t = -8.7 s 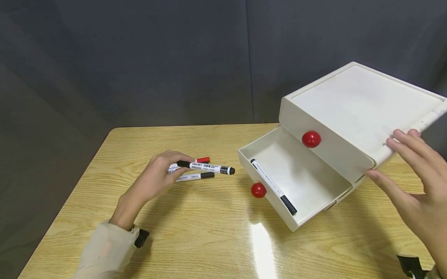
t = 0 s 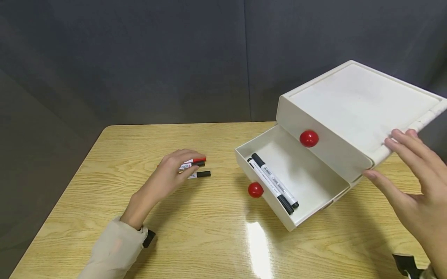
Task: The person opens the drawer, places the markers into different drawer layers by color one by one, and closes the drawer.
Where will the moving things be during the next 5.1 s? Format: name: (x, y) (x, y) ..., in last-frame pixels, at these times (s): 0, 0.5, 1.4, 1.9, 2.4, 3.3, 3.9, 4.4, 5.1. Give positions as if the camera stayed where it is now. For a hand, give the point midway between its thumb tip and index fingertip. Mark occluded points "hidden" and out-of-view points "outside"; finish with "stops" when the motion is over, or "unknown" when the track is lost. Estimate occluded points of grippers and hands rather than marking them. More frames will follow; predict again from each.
black-capped white marker: (186, 177) (186, 177) (186, 177) (186, 177) (186, 177) (185, 177) (189, 178) (194, 170) (199, 160)
left hand: (205, 163) (199, 166) (189, 171) (182, 172) (177, 175) (176, 180) (179, 179) (182, 172) (186, 162)

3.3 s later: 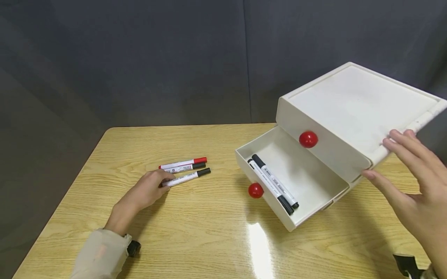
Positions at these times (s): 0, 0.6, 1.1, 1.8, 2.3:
black-capped white marker: (186, 178) (190, 179) (195, 171) (199, 161) hidden
left hand: (177, 181) (180, 180) (183, 173) (187, 163) unknown

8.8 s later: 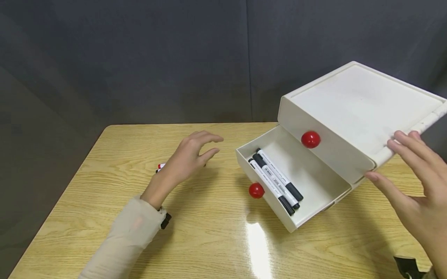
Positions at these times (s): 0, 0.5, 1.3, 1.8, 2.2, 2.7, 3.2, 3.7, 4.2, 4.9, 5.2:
black-capped white marker: hidden hidden (181, 167) (181, 167) (181, 167) (181, 167) (181, 167) (181, 171) (182, 170) (187, 162) (191, 160)
left hand: (222, 145) (212, 149) (197, 155) (187, 157) (180, 160) (176, 163) (172, 167) (173, 174) (174, 172) (178, 166) (180, 164)

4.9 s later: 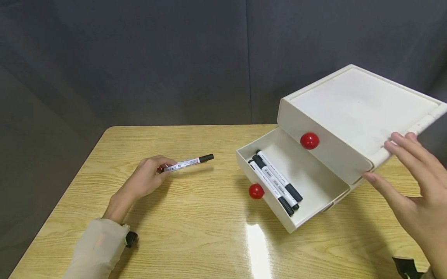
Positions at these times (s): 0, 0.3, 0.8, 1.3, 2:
black-capped white marker: (187, 164) (191, 162) (197, 156) (205, 152) hidden
left hand: (178, 167) (181, 165) (185, 160) (191, 155) unknown

